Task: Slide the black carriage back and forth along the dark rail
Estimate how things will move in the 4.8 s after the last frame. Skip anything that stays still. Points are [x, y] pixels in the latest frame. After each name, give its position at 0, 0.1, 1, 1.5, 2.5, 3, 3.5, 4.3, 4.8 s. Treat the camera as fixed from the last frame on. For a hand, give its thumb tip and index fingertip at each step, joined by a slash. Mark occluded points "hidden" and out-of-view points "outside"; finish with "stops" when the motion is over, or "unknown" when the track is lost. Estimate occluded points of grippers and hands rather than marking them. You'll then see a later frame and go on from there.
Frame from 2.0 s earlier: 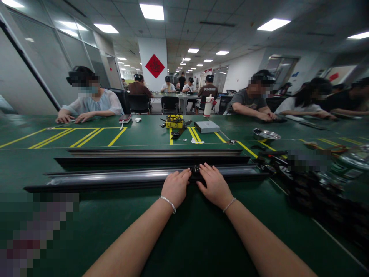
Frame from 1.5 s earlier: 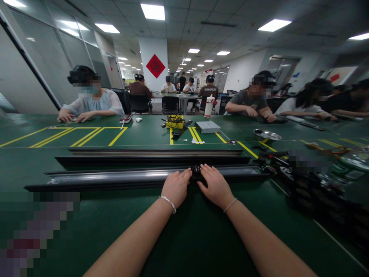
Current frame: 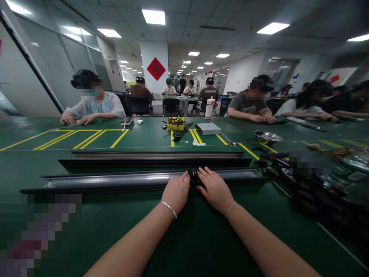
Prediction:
left hand: [188, 185]/[190, 177] [188, 185]/[190, 177] [186, 185]/[191, 177] [187, 185]/[193, 177] [189, 186]/[195, 176] [191, 187]/[197, 176] [197, 187]/[197, 177] [200, 191]/[197, 177] [200, 189]/[198, 176]
right hand: [199, 186]/[196, 173] [199, 186]/[196, 173] [200, 186]/[197, 173] [200, 185]/[199, 173] [202, 185]/[200, 172] [203, 185]/[202, 173] [204, 185]/[203, 173] [207, 187]/[203, 173] [207, 187]/[203, 173]

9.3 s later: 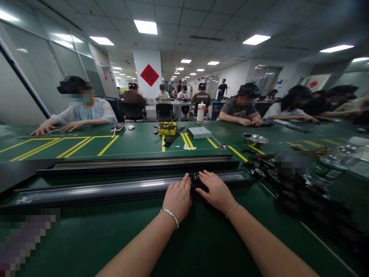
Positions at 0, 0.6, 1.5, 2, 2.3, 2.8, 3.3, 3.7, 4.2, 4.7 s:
right hand: [198, 189]/[197, 177] [199, 188]/[198, 177] [203, 195]/[200, 178] stops

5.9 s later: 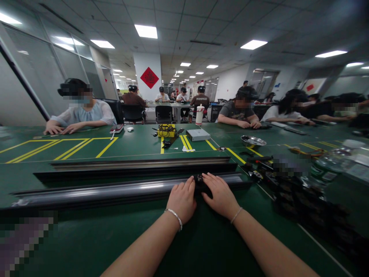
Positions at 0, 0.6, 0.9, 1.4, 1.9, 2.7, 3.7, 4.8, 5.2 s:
left hand: [193, 198]/[196, 182] [193, 198]/[197, 182] [193, 197]/[198, 181] [193, 197]/[198, 181] [193, 198]/[198, 181] [195, 199]/[199, 181] [202, 196]/[199, 181] stops

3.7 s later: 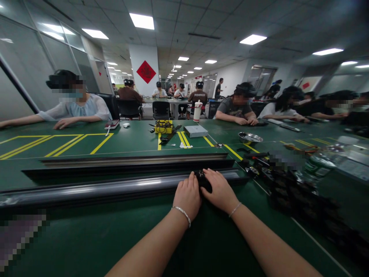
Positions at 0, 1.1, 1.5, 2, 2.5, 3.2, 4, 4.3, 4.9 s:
right hand: [204, 188]/[201, 174] [205, 187]/[202, 173] [204, 187]/[202, 174] [205, 187]/[203, 175] [205, 186]/[204, 174] [205, 186]/[205, 174] [213, 191]/[209, 174] stops

